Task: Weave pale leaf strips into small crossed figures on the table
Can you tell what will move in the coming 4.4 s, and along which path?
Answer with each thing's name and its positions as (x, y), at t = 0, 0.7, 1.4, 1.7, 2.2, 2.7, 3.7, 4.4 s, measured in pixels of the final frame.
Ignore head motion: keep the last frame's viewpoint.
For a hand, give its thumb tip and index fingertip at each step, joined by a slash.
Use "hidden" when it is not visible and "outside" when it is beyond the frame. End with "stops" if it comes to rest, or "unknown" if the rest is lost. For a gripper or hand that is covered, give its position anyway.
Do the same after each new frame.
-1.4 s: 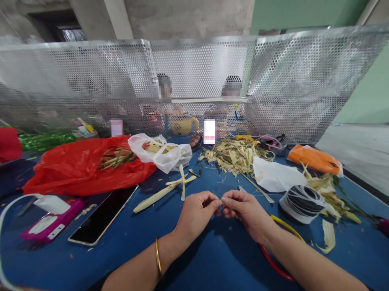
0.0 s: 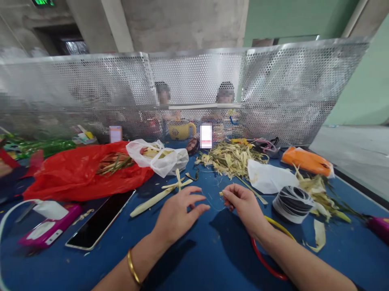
crossed pale leaf figure: (179, 184) (179, 186) (189, 172) (208, 190) (219, 198) (215, 201) stops
left hand: (206, 205)/(208, 201) (179, 188)/(172, 185) (192, 171)/(193, 170) (212, 187)/(214, 188) (212, 205)/(220, 197) (218, 200)/(221, 201) (217, 201)/(219, 198) (217, 201)/(221, 205)
right hand: (221, 190)/(225, 197) (220, 193)/(224, 200) (220, 190)/(223, 198) (221, 187)/(225, 196) (225, 187)/(227, 191) (218, 197)/(222, 203) (221, 192)/(225, 197) (215, 199)/(219, 204)

